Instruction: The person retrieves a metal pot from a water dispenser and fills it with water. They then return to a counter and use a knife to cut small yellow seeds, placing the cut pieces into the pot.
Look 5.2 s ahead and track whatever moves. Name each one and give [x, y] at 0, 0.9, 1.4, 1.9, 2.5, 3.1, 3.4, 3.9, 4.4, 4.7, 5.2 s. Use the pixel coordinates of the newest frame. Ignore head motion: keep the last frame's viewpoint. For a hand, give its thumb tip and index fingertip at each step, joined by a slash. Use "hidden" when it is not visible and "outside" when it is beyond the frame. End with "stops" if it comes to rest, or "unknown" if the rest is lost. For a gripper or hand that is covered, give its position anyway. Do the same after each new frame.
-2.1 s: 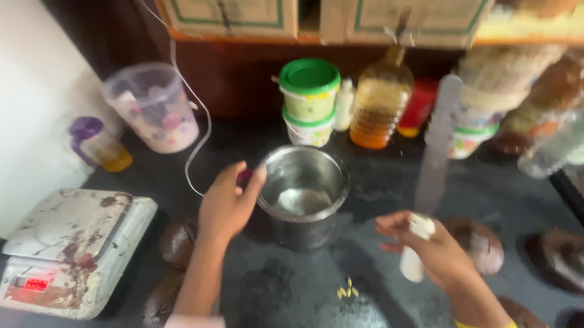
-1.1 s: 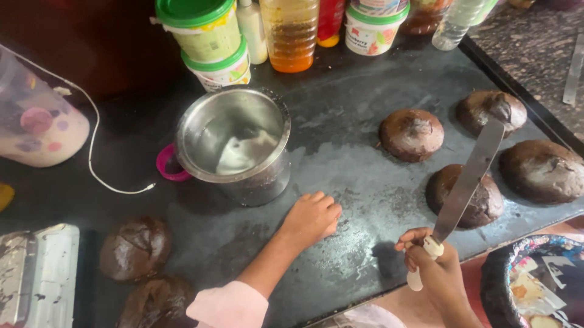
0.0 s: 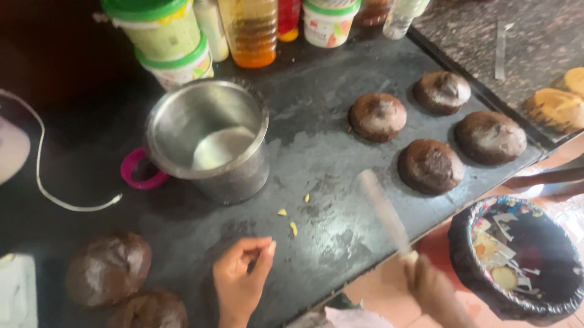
metal palette knife with white handle: [394, 228] [413, 237] [406, 238] [420, 206] [440, 156] [396, 150] [393, 152] [399, 146] [429, 138] [426, 139] [426, 133]
small yellow cardamom pod: [273, 244] [247, 254] [309, 223] [327, 218] [344, 213] stops
left hand: [272, 246]/[271, 239] [245, 257]/[242, 249] [306, 229]/[302, 220] [323, 223]/[322, 217] [344, 215]/[341, 212] stops
right hand: [404, 281]/[410, 268] [424, 275]/[429, 256] [419, 270]/[415, 279] [494, 279]/[489, 281] [360, 186]/[378, 197] [350, 179]/[361, 192] [351, 183]/[360, 194] [347, 180]/[356, 192] [359, 173]/[364, 187] [360, 168]/[364, 184] [361, 166]/[366, 184]

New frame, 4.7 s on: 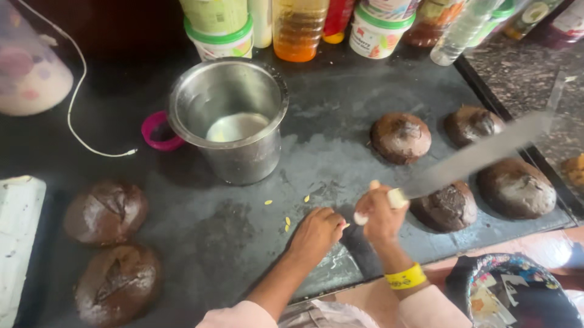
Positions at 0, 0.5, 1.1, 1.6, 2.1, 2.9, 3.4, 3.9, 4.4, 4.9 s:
metal palette knife with white handle: [449, 170] [450, 164] [435, 172] [451, 167] [455, 171] [485, 199] [476, 204] [466, 199] [376, 174] [340, 187]
small yellow cardamom pod: [346, 225] [344, 225] [347, 225] [348, 225] [347, 224] [350, 229] [343, 221] [340, 219] [349, 211] [342, 211]
left hand: [341, 226]/[339, 223] [340, 226]/[338, 224] [341, 229]/[340, 225] [340, 229]/[339, 225] [337, 229]/[338, 226] [351, 229]/[343, 223] [344, 221]/[345, 217] [342, 220]/[343, 214] [342, 216]/[345, 207] [340, 210]/[336, 204]
right hand: [372, 183]/[371, 200] [373, 181]/[373, 200] [367, 187]/[369, 202] [369, 186]/[369, 204] [371, 187]/[368, 203] [414, 203]/[411, 225] [399, 213]/[398, 234] [394, 212]/[394, 234] [355, 212]/[354, 206] [352, 216]/[352, 212]

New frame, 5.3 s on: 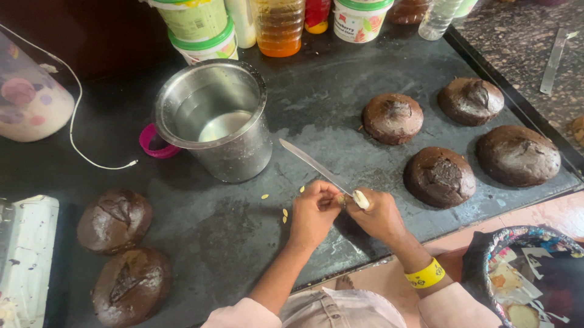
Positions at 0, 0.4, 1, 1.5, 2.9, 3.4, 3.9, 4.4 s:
metal palette knife with white handle: [328, 176] [331, 177] [326, 184] [326, 180] [349, 172] stops
right hand: [348, 200]/[357, 203] [348, 200]/[359, 201] [352, 200]/[357, 202] [353, 202]/[362, 204] [354, 201]/[353, 190] [347, 202]/[344, 201] [348, 200]/[344, 194] [354, 205]/[352, 197]

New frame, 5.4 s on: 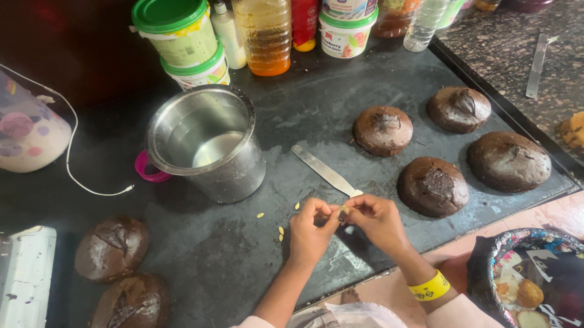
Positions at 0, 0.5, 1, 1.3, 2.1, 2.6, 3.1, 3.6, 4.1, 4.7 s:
small yellow cardamom pod: [342, 209] [341, 211] [341, 210] [340, 209] [339, 211] [330, 206] [319, 209] [328, 215] [296, 116] [251, 137]
left hand: [337, 211]/[327, 211] [338, 214]/[321, 213] [335, 214]/[314, 215] [336, 213]/[316, 217] [335, 217]/[319, 221] [327, 215]/[320, 219] [313, 216]/[300, 221] [321, 220]/[305, 226] [269, 217]/[260, 219] [216, 262]/[209, 263]
right hand: [348, 212]/[345, 208] [350, 214]/[345, 211] [348, 211]/[347, 207] [347, 211]/[344, 205] [343, 215]/[341, 211] [348, 214]/[344, 208] [355, 216]/[344, 209] [337, 217]/[333, 208] [296, 130]/[298, 122] [342, 206]/[343, 202]

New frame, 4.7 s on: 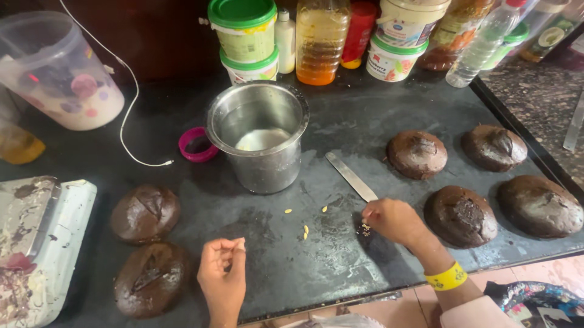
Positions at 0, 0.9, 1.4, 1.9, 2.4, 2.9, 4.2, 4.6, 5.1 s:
metal palette knife with white handle: [361, 189] [361, 189] [364, 194] [366, 197] [383, 188] [469, 216] [437, 208] [416, 202] [417, 203]
small yellow cardamom pod: [307, 132] [241, 151] stops
small yellow cardamom pod: [324, 209] [324, 209] [324, 209] [323, 212] [338, 224] [342, 251] [347, 246] hidden hidden
left hand: [241, 245]/[234, 244] [275, 234]/[269, 231] [306, 224]/[303, 222] [320, 220]/[312, 216] [334, 223]/[328, 221] [342, 251]/[338, 247] [343, 252]/[343, 244] [339, 251]/[340, 245] [339, 250]/[339, 246]
right hand: [367, 218]/[367, 214] [348, 137]/[346, 127] [308, 123]/[299, 110] [390, 237]/[394, 219] [397, 235]/[406, 219] [380, 223]/[384, 235] [364, 221]/[367, 235] [357, 221]/[361, 235] [353, 219]/[358, 234]

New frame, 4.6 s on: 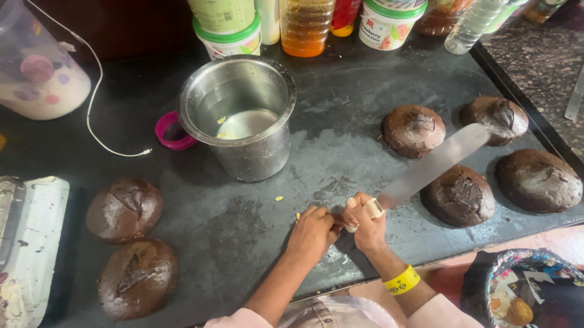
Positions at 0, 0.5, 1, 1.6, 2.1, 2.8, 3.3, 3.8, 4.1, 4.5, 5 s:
metal palette knife with white handle: [415, 179] [416, 180] [416, 179] [420, 184] [450, 178] [449, 177] [421, 178] [366, 174] [367, 184] [371, 191] [371, 191]
small yellow cardamom pod: hidden hidden hidden hidden [341, 225] [341, 224] [339, 227] [341, 225] [347, 220] [350, 224] [353, 229]
left hand: [336, 231]/[336, 225] [335, 229]/[335, 225] [333, 229]/[335, 224] [334, 228]/[334, 225] [335, 227]/[333, 223] [334, 227]/[334, 224] [334, 226]/[334, 223] [337, 226]/[336, 224] [341, 225]/[342, 224] [343, 228]/[345, 229] [348, 234]/[349, 228]
right hand: [353, 200]/[358, 214] [349, 198]/[355, 213] [349, 200]/[354, 215] [357, 200]/[360, 211] [365, 195]/[365, 208] [365, 194]/[364, 206] [365, 189]/[362, 203] [383, 201]/[399, 192] [386, 210]/[399, 199] [361, 231]/[355, 218] [361, 234]/[356, 222]

